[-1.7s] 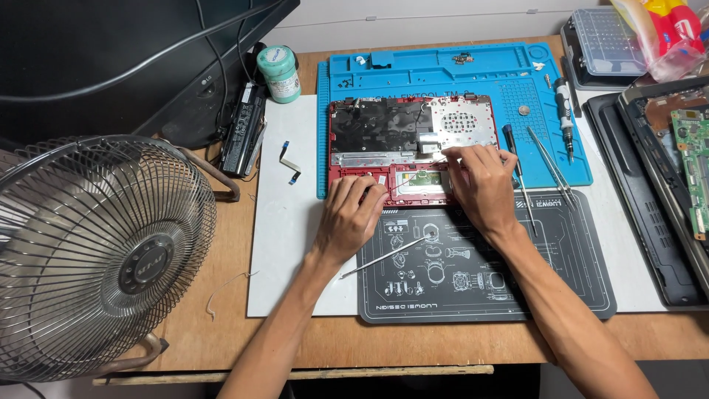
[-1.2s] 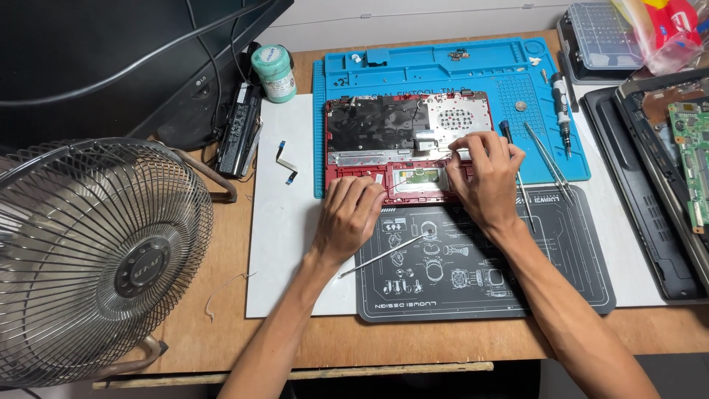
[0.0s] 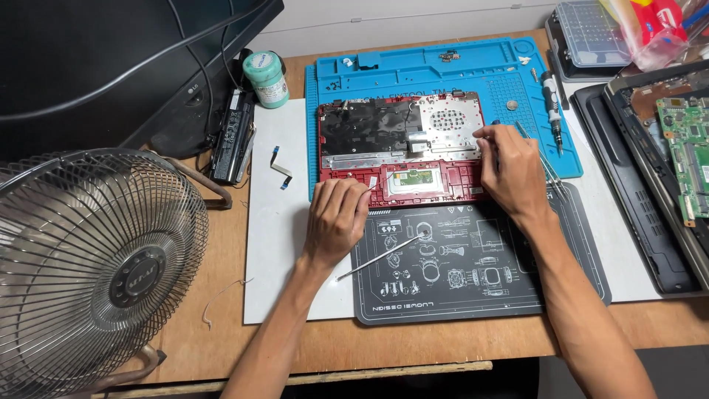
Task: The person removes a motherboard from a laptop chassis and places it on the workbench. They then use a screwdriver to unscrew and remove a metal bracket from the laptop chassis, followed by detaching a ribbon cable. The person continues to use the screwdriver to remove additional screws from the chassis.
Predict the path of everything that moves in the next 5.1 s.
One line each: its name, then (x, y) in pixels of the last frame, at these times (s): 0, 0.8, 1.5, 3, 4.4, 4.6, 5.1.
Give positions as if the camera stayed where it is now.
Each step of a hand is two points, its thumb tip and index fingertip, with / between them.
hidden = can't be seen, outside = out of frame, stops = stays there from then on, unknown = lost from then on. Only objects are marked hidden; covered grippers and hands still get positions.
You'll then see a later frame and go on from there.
small black laptop speaker with wire: (494, 156) (459, 198) (428, 204) outside hidden hidden hidden
left hand: (370, 193)/(368, 193) (372, 195)/(370, 193) (391, 208)/(386, 208) outside (366, 162)/(370, 159) (376, 169)/(379, 164) (372, 168)/(376, 164)
right hand: (482, 143)/(478, 139) (441, 181)/(432, 169) (407, 216)/(399, 205) outside (392, 253)/(394, 246) (383, 246)/(395, 246) (396, 244)/(401, 244)

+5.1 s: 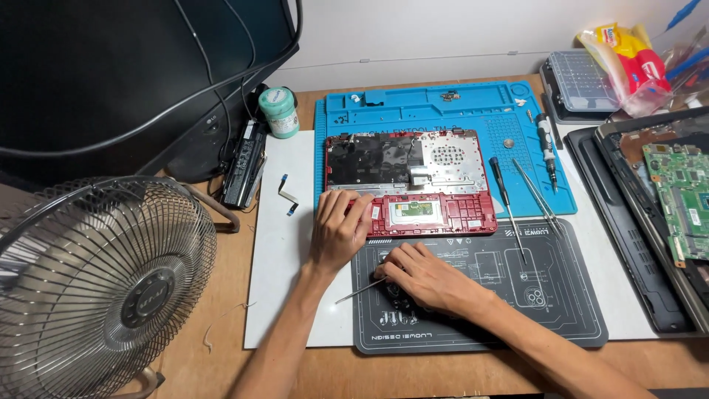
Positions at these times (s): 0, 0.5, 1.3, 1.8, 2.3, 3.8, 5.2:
thin metal pry tool: (374, 284) (378, 274) (422, 216) (411, 203) (408, 204) (414, 210) (416, 213)
left hand: (368, 204)/(372, 200) (367, 205)/(371, 201) (383, 214)/(385, 208) (362, 202)/(364, 201) (360, 200)/(365, 195) (371, 205)/(375, 200) (374, 208)/(378, 202)
right hand: (389, 278)/(394, 277) (403, 272)/(390, 269) (427, 218)/(428, 200) (435, 207)/(432, 198) (433, 209)/(429, 202) (433, 214)/(431, 215) (434, 217)/(433, 222)

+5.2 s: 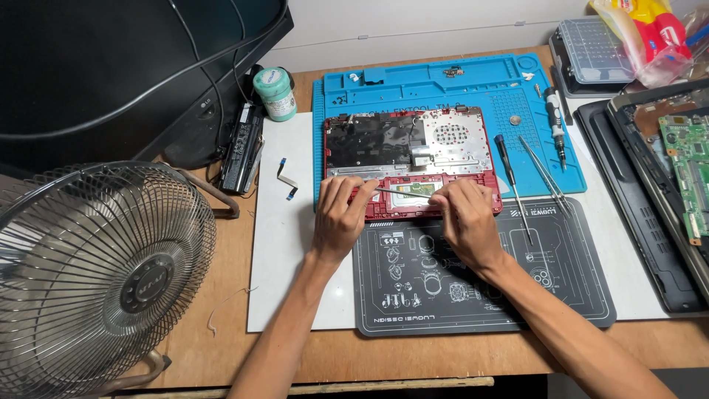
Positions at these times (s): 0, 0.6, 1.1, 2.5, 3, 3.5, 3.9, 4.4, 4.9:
black precision screwdriver with blue cap: (510, 174) (510, 174) (510, 174) (510, 174) (510, 174) (495, 166) (516, 152) (511, 171) (558, 181)
thin metal pry tool: (417, 195) (414, 195) (404, 190) (555, 140) (518, 145) stops
left hand: (373, 190)/(377, 184) (371, 190)/(375, 185) (360, 183)/(365, 178) (369, 184)/(368, 181) (369, 187)/(368, 186) stops
right hand: (436, 199)/(435, 204) (436, 197)/(436, 197) (440, 192)/(440, 194) (552, 159)/(553, 154) (502, 164)/(508, 156) (503, 170)/(505, 154) (521, 152)/(519, 133) (514, 161)/(504, 154) (545, 169)/(558, 167)

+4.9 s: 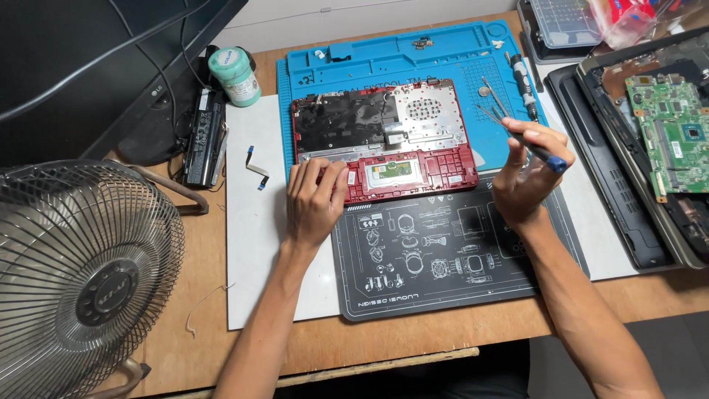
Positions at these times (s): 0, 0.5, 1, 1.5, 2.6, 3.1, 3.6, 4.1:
black precision screwdriver with blue cap: (525, 143) (497, 147) (487, 150) (477, 138) (317, 117) (345, 110) (348, 118) (351, 117)
left hand: (346, 170)/(345, 168) (345, 170)/(344, 169) (342, 169)/(344, 166) (326, 173)/(339, 161) stops
right hand: (517, 138)/(529, 135) (496, 140)/(515, 136) (493, 142)/(513, 140) (492, 126)/(515, 122) (393, 104)/(406, 70) (397, 105)/(407, 65) (395, 97)/(421, 76) (396, 102)/(423, 85)

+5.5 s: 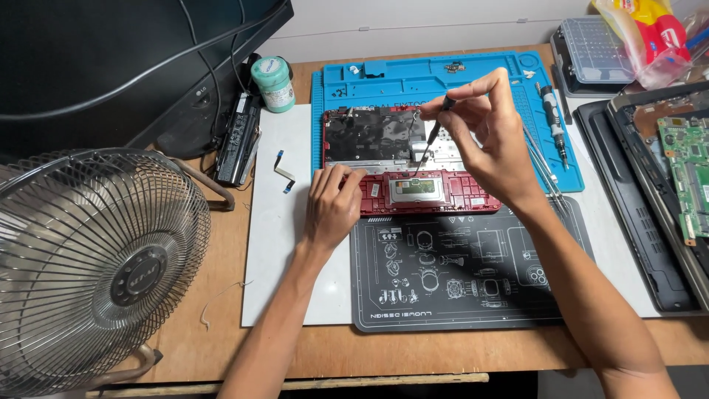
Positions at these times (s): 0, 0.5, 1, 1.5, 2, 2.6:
left hand: (350, 182)/(363, 173) (353, 180)/(364, 170) (357, 180)/(364, 171) (362, 177)/(365, 173) (369, 179)/(368, 172) (370, 181)/(370, 180)
right hand: (440, 116)/(456, 104) (438, 117)/(459, 100) (428, 126)/(454, 102) (443, 117)/(454, 90) (456, 104)/(490, 79) (451, 102)/(488, 79)

